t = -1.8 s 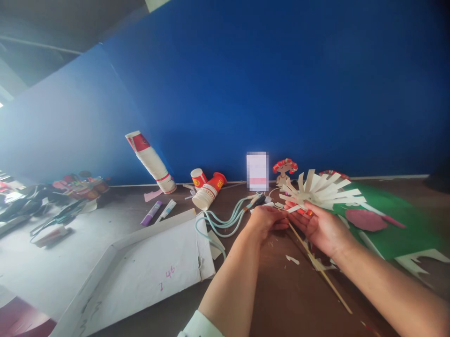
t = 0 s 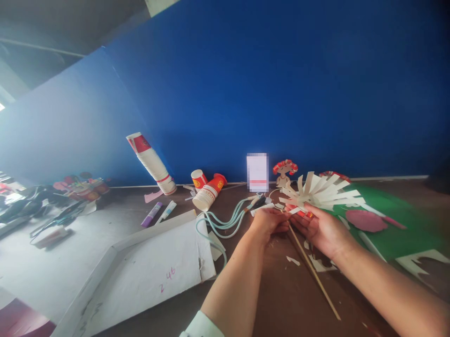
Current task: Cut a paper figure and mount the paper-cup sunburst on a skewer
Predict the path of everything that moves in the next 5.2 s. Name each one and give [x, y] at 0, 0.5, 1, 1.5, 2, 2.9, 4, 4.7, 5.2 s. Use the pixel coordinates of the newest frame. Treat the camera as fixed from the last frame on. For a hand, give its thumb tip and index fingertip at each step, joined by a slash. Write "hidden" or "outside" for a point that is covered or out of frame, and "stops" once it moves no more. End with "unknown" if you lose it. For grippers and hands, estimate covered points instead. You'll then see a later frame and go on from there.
wooden skewer: [313, 269] [318, 269] [320, 271] [324, 267] [327, 266] [325, 264] [315, 269] [292, 264] [288, 262]
left hand: [290, 214]/[286, 216] [291, 213]/[287, 218] [292, 215]/[290, 219] [290, 214]/[292, 216] [285, 205]/[290, 211] [286, 212]/[289, 213] [287, 214]/[288, 215] [283, 211]/[286, 213] [283, 215]/[285, 212]

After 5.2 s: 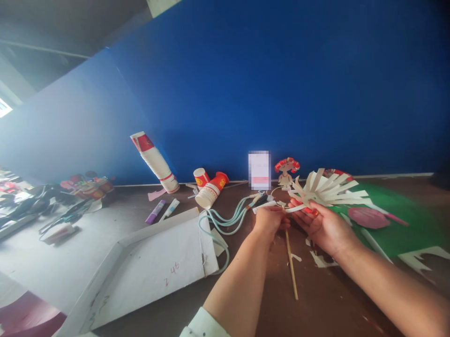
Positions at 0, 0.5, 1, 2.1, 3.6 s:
white paper-cup sunburst: [326, 191] [325, 199] [325, 205] [329, 208] [329, 209]
wooden skewer: [290, 258] [285, 252] [284, 250] [282, 255] [290, 256]
right hand: [306, 205]/[297, 194] [297, 204]/[295, 199] [286, 217]/[285, 208] [287, 204]/[285, 205] [285, 222]/[283, 215]

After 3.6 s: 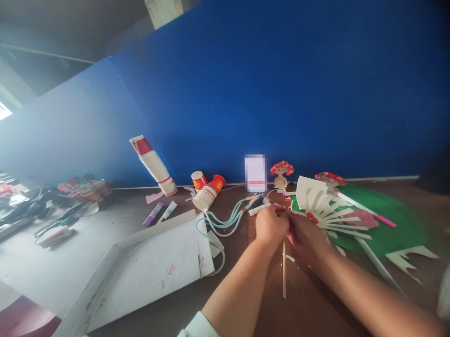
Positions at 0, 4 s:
wooden skewer: [284, 256] [304, 272]
left hand: [283, 214]/[287, 211] [285, 217]/[284, 224]

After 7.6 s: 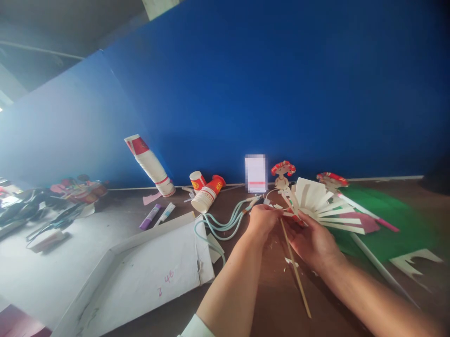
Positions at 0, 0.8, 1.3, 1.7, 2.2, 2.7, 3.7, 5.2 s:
left hand: [283, 213]/[279, 215] [283, 209]/[275, 213] [287, 207]/[276, 211] [282, 206]/[276, 210] [279, 200]/[277, 208] [277, 206]/[278, 210] [277, 208]/[278, 209] [282, 209]/[278, 213]

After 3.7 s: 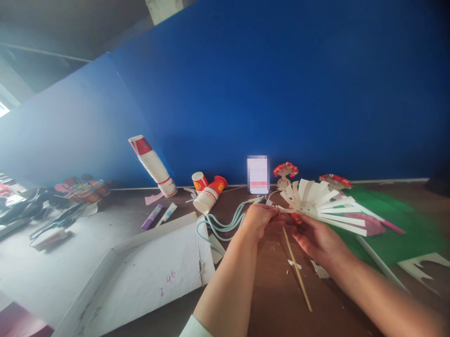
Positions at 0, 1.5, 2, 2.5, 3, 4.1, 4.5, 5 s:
wooden skewer: [295, 263] [294, 266] [295, 268] [294, 267] [295, 267] [302, 268] [304, 268] [307, 268]
left hand: [279, 209]/[281, 210] [285, 210]/[280, 214] [293, 208]/[282, 215] [293, 208]/[282, 213] [292, 209]/[279, 214] [293, 209]/[280, 216] [290, 210]/[285, 215] [285, 211]/[285, 211]

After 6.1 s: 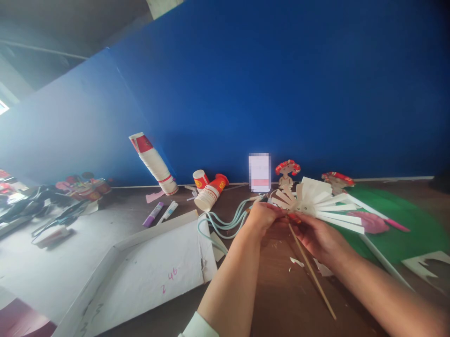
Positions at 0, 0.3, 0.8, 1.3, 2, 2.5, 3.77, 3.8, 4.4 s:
wooden skewer: [310, 267] [311, 268] [312, 269] [311, 271] [310, 270] [310, 273] [316, 276] stops

